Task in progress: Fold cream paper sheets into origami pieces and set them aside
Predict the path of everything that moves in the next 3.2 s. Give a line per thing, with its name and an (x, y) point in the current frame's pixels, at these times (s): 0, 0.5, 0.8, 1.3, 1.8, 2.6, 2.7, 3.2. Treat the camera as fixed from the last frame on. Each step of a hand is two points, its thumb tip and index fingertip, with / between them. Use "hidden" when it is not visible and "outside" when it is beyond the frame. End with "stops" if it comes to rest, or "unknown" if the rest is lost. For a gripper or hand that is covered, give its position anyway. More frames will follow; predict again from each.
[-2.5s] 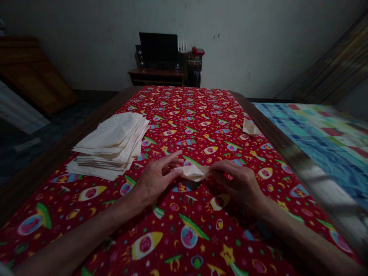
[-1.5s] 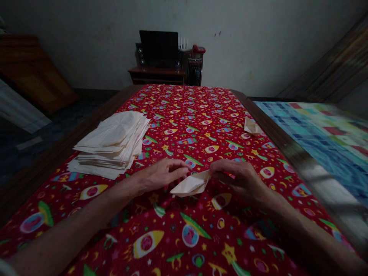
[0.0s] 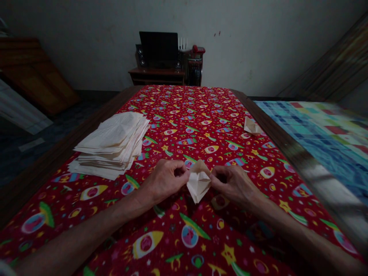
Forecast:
cream origami paper boat: (199, 182) (199, 188) (197, 192) (199, 194) (199, 193) (201, 186) (200, 178) (206, 180)
left hand: (189, 172)/(187, 180) (199, 181)/(196, 166) (197, 183)/(198, 170) (199, 185)/(198, 179) (196, 184)/(188, 181) (199, 171)/(201, 166) (196, 166)/(199, 164) (196, 174)/(205, 162)
right hand: (210, 177)/(216, 187) (207, 180)/(216, 192) (204, 185)/(208, 191) (202, 187)/(205, 189) (202, 186)/(206, 190) (206, 173)/(209, 172) (209, 172)/(211, 168) (209, 176)/(208, 184)

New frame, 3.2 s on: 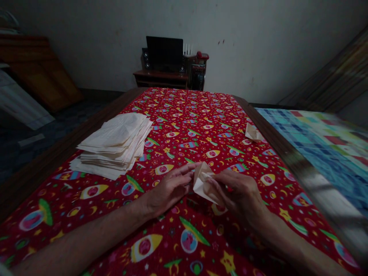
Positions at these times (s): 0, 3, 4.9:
cream origami paper boat: (206, 184) hidden (254, 131)
left hand: (197, 178)/(206, 166) (191, 180)/(197, 176) (164, 155)/(173, 152)

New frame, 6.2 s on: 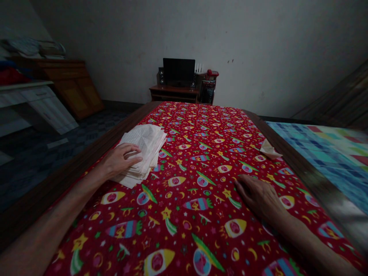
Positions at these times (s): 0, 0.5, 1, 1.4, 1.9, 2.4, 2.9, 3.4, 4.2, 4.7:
left hand: (143, 157)/(140, 153) (142, 160)/(140, 154) (142, 157)/(140, 154) (141, 154)/(139, 153) (140, 154)/(142, 155) (146, 162)/(142, 166) (149, 165)/(145, 155) (147, 167)/(142, 163) (144, 162)/(143, 163) (137, 156)/(137, 159)

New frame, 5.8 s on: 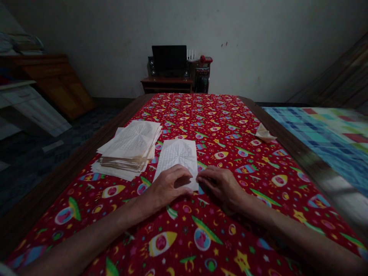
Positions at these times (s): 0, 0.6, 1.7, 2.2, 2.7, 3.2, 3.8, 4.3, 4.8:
creased cream paper sheet: (178, 159) (178, 159) (178, 159) (171, 163) (148, 149) (130, 139) stops
creased off-white paper sheet: hidden hidden hidden (185, 175) (177, 164) (177, 165) (197, 169) (211, 179) (210, 180)
left hand: (194, 192)/(194, 181) (194, 194)/(194, 180) (191, 184)/(192, 181) (176, 155)/(175, 159) unknown
right hand: (200, 180)/(198, 182) (205, 186)/(203, 187) (197, 184)/(194, 185) (199, 186)/(197, 190) (198, 186)/(197, 190) (199, 185)/(197, 191) (227, 186)/(225, 189) (240, 205)/(230, 194) (238, 195)/(229, 197)

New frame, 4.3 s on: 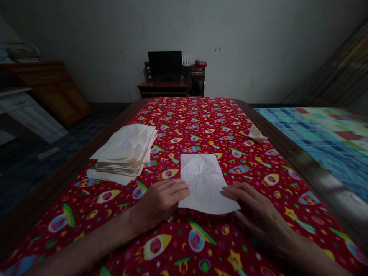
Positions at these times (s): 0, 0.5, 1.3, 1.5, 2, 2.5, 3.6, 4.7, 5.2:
creased off-white paper sheet: (204, 180) (204, 181) (201, 168) (202, 167) (202, 173) (199, 171) stops
left hand: (180, 194)/(191, 194) (180, 192)/(189, 191) (182, 173)/(178, 181) (183, 171)/(179, 178) (181, 179)/(177, 187) (181, 175)/(176, 182) (198, 187)/(206, 173) (198, 193)/(206, 180) (198, 193)/(204, 179)
right hand: (233, 205)/(223, 194) (230, 195)/(222, 197) (221, 171)/(225, 180) (219, 167)/(222, 175) (215, 178)/(218, 188) (214, 170)/(219, 178) (214, 169)/(220, 178) (218, 175)/(218, 162) (217, 176)/(216, 175)

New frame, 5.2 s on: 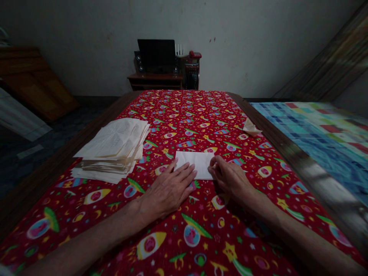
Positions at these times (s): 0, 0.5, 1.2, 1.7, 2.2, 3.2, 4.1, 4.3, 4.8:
left hand: (194, 189)/(199, 174) (200, 194)/(206, 178) (181, 194)/(190, 178) (169, 187)/(177, 179) (197, 184)/(204, 169) (181, 172)/(186, 158) (180, 176)/(186, 169) (180, 174)/(187, 167) (166, 153)/(176, 148)
right hand: (212, 170)/(211, 169) (215, 169)/(214, 167) (210, 203)/(205, 180) (219, 199)/(211, 181) (214, 187)/(208, 183) (195, 205)/(190, 175) (215, 186)/(210, 183) (206, 180)/(198, 177) (208, 167)/(200, 167)

